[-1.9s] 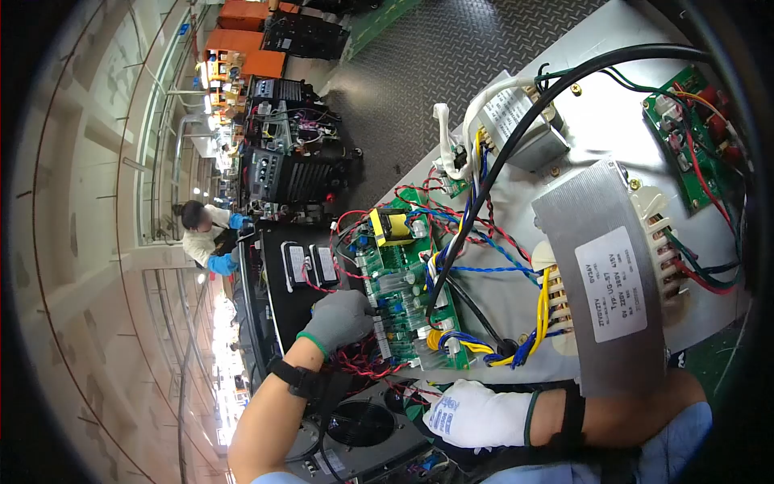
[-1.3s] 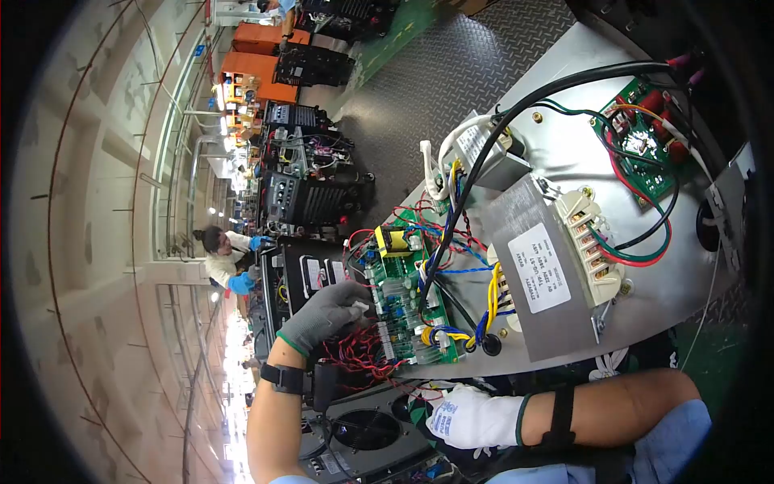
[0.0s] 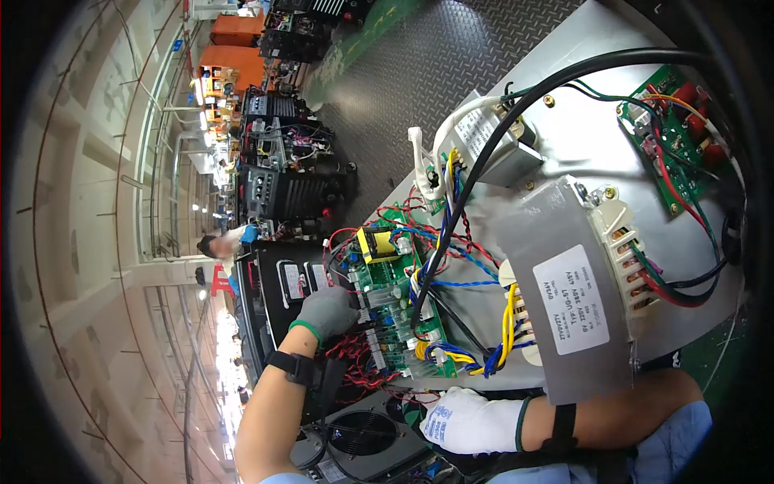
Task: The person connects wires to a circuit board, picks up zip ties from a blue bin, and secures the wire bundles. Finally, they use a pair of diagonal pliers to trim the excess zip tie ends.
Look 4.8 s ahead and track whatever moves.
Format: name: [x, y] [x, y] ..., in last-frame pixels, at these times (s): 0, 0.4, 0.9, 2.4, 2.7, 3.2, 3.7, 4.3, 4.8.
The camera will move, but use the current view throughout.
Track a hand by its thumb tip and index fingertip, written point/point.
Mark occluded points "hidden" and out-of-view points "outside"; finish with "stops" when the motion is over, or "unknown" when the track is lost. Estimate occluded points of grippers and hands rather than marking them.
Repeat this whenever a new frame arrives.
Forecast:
purple wire with white connector: [359, 315] [359, 314] [361, 314] [335, 321] stops
left hand: [355, 316]/[344, 312] [358, 315]/[348, 312] [363, 312]/[349, 310] [271, 402]/[255, 382] [262, 393]/[258, 378] stops
right hand: [443, 433]/[444, 429] [439, 431]/[437, 426] [442, 437]/[443, 430] [410, 438]/[421, 423] [350, 416]/[351, 407] [297, 340]/[322, 335] [324, 327]/[323, 332] [324, 367]/[331, 356] [297, 358]/[292, 341]

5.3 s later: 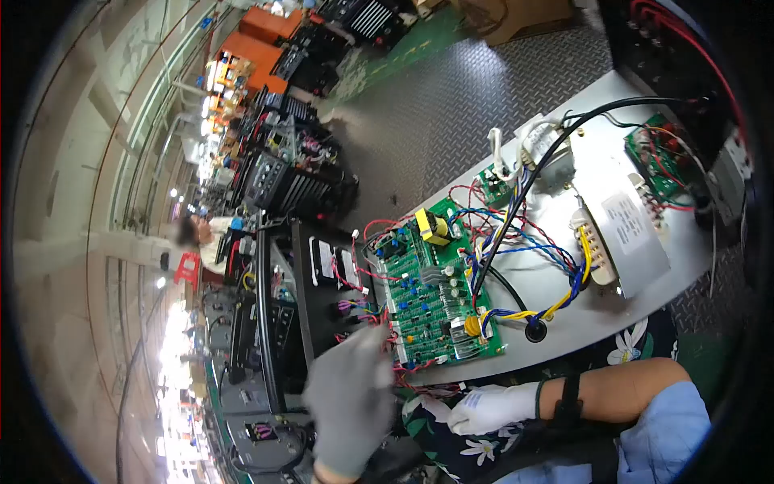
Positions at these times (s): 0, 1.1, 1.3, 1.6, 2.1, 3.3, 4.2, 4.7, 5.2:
red looped wire with white connector: [377, 223] [377, 223] [381, 223] [377, 224] [381, 224] [387, 221] [379, 242] [381, 231] [379, 237]
left hand: [381, 365]/[376, 336] [353, 216]/[346, 217] [361, 231]/[349, 223] [360, 234]/[349, 232] [357, 227]/[352, 227] [367, 244]/[365, 240] [364, 243]/[357, 244] [362, 230]/[362, 230] [362, 256]/[359, 253]
right hand: [460, 431]/[463, 427] [489, 444]/[486, 435] [496, 443]/[493, 431] [495, 442]/[490, 433] [497, 445]/[492, 434] [497, 443]/[491, 431] [499, 442]/[498, 430] [496, 448]/[490, 436] [496, 445]/[490, 433]

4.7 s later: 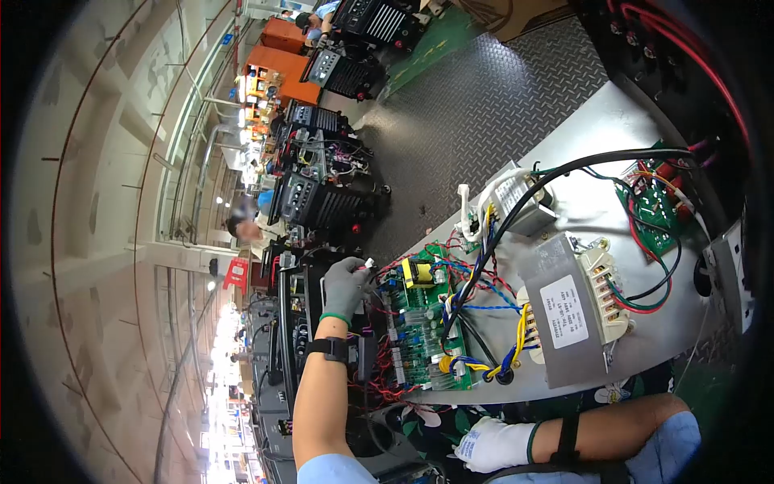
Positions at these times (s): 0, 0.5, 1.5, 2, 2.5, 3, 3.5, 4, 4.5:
left hand: [365, 268]/[367, 266] [367, 290]/[366, 286] [373, 292]/[370, 294] [378, 295]/[372, 296] [379, 293]/[376, 292] [370, 273]/[369, 267] [373, 269]/[374, 263] [371, 288]/[371, 288] [357, 280]/[353, 278]
right hand: [467, 466]/[467, 454] [468, 464]/[468, 452] [467, 460]/[469, 452] [467, 460]/[466, 449] [469, 447]/[469, 443] [470, 453]/[473, 443] [473, 455]/[475, 447] [477, 447]/[476, 444] [474, 442]/[467, 436]

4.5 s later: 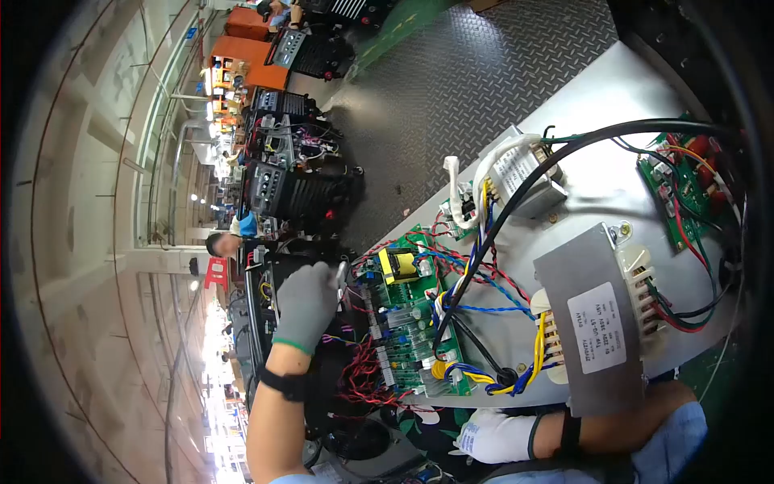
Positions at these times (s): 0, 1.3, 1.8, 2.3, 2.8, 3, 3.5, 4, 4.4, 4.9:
thin pink meter wire with white connector: [351, 290] [356, 293] [343, 290] [358, 304] [350, 301] [355, 294] [354, 291] [351, 289] [360, 291] [368, 302]
left hand: [330, 278]/[326, 275] [358, 309]/[363, 295] [338, 272]/[339, 261] [350, 299]/[351, 297] [355, 330]/[357, 325] [359, 308]/[358, 304] [362, 308]/[358, 309] [364, 307]/[354, 305] [355, 295]/[351, 292] [372, 309]/[373, 296]
right hand: [477, 445]/[469, 438] [476, 458]/[481, 449] [477, 455]/[479, 448] [464, 457]/[478, 448] [466, 459]/[480, 450] [469, 457]/[478, 449] [470, 446]/[477, 443] [472, 455]/[481, 446] [488, 457]/[489, 452] [481, 468]/[487, 462]

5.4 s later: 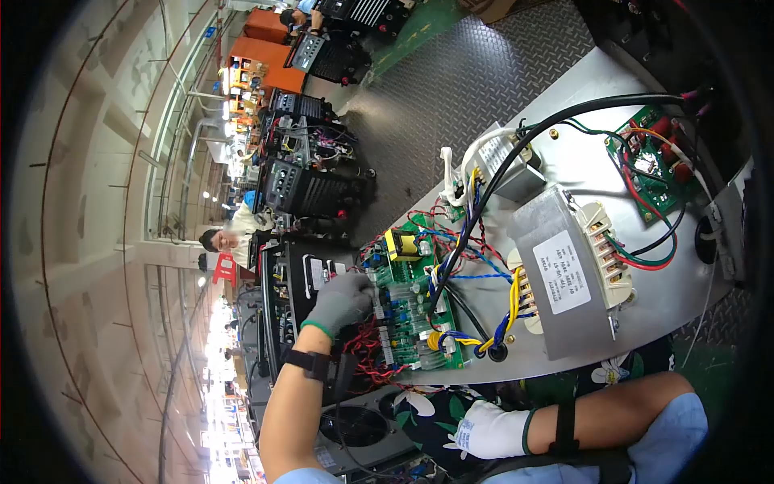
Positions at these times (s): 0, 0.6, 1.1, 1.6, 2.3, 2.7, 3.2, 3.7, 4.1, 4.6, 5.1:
red and black twisted wire with white connector: [409, 386] [409, 386] [409, 386] [409, 386] [384, 415] [362, 434] [347, 355] [368, 328] [365, 331] [366, 338] [362, 338]
left hand: [371, 292]/[367, 290] [367, 294]/[360, 292] [370, 296]/[363, 296] [371, 292]/[362, 292] [377, 448]/[377, 432] [399, 458]/[400, 433] [343, 287]/[344, 279] [368, 300]/[359, 303] [369, 301]/[357, 299] [374, 296]/[365, 298] [290, 353]/[291, 346]
right hand: [481, 447]/[484, 441] [464, 437]/[477, 436] [476, 442]/[483, 436] [476, 437]/[484, 431] [432, 424]/[436, 422] [415, 459]/[413, 440] [428, 450]/[431, 427] [435, 457]/[435, 435] [433, 457]/[437, 437] [434, 457]/[437, 438] [439, 448]/[448, 432]

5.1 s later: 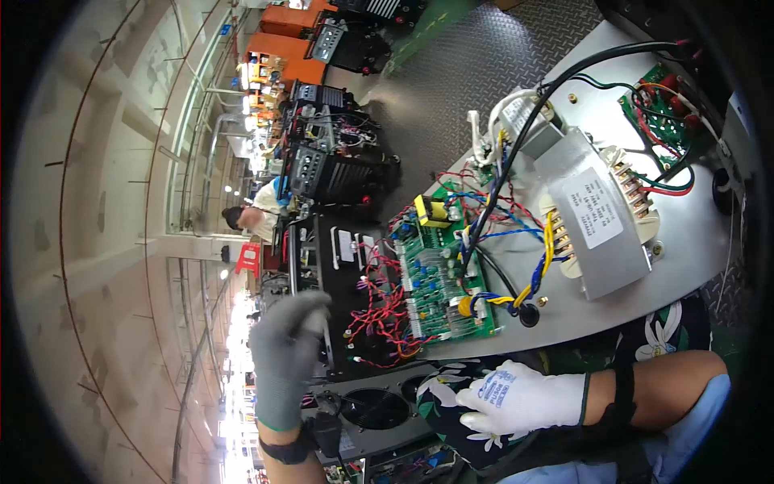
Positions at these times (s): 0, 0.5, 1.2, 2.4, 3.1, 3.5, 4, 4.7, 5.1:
red twisted wire with white connector: [363, 319] [363, 319] [355, 284] [361, 281] [346, 275] [355, 275] [371, 257] [390, 269] [393, 283]
left hand: [319, 311]/[321, 304] [349, 339]/[351, 334] [364, 318]/[352, 296] [335, 283]/[332, 278] [314, 270]/[319, 275] [337, 257]/[341, 255] [359, 244]/[370, 238] [396, 248]/[390, 244] [394, 257]/[388, 253]
right hand: [468, 421]/[477, 404] [475, 427]/[481, 412] [475, 428]/[487, 413] [481, 435]/[489, 419] [479, 441]/[488, 423] [478, 442]/[486, 425] [482, 442]/[489, 425] [478, 429]/[482, 416] [477, 426]/[485, 414]

